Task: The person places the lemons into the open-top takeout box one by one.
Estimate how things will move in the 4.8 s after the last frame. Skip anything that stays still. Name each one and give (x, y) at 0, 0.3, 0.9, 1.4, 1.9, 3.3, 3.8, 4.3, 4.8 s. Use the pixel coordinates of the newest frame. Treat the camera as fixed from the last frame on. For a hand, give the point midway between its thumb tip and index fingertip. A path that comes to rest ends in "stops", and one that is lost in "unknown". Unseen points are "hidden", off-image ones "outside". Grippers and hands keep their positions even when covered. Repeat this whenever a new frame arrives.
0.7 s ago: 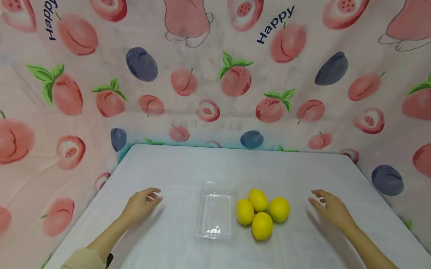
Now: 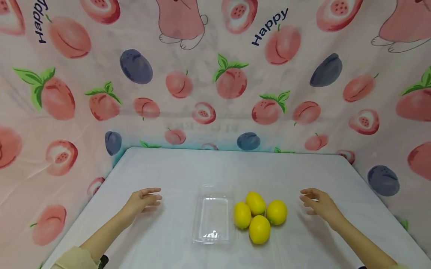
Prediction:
yellow lemon: (277, 212) (277, 212) (277, 212) (277, 212) (276, 214) (277, 208) (277, 202) (270, 195) (259, 189)
left hand: (161, 192) (163, 191) (182, 203) (189, 209) (193, 212) (196, 209) stops
right hand: (301, 194) (296, 193) (284, 195) (282, 198) (278, 201) (279, 199) (279, 194) (272, 185) (260, 179)

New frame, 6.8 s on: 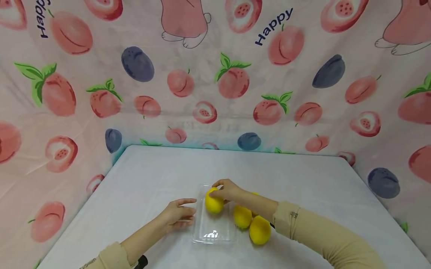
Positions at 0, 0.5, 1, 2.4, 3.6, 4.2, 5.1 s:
right hand: (212, 192) (208, 194) (210, 197) (219, 193) (241, 186) (255, 183) (254, 197)

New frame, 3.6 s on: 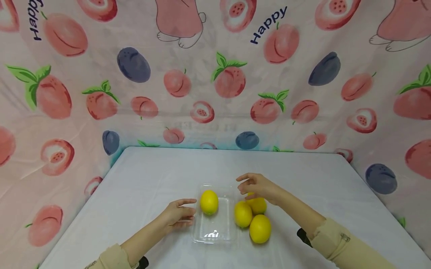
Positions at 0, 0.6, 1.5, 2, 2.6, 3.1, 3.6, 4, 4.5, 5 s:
yellow lemon: (256, 203) (256, 203) (256, 202) (257, 200) (255, 191) (248, 187) (235, 189) (228, 191) (223, 195) (223, 197)
right hand: (239, 185) (253, 182) (252, 196) (253, 195) (252, 183) (247, 179) (235, 181) (227, 182) (220, 187) (219, 190)

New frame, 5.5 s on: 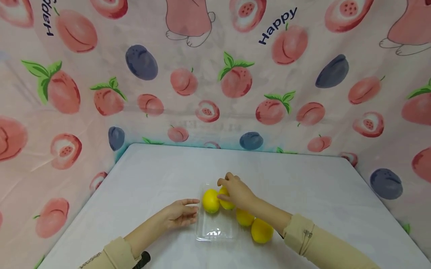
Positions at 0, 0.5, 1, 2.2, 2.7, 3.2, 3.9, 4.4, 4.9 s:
right hand: (220, 192) (222, 196) (225, 198) (223, 200) (224, 200) (225, 201) (231, 198) (237, 197) (250, 202)

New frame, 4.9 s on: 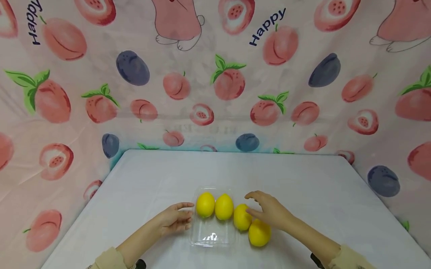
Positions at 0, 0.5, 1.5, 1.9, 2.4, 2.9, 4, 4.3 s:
yellow lemon: (259, 233) (259, 233) (259, 233) (259, 233) (261, 234) (261, 226) (244, 216) (238, 214)
right hand: (246, 205) (254, 207) (261, 218) (259, 223) (261, 223) (260, 215) (244, 203) (237, 202)

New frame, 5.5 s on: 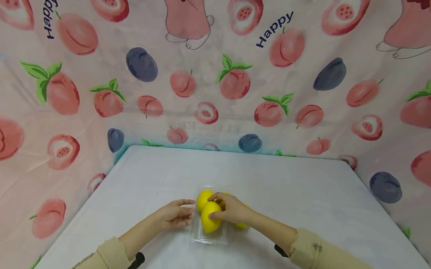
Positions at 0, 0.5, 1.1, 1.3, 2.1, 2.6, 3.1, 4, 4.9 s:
yellow lemon: (211, 217) (204, 223) (205, 224) stops
right hand: (209, 208) (201, 216) (202, 219) (202, 219) (201, 217) (202, 215) (213, 206) (241, 197) (244, 203)

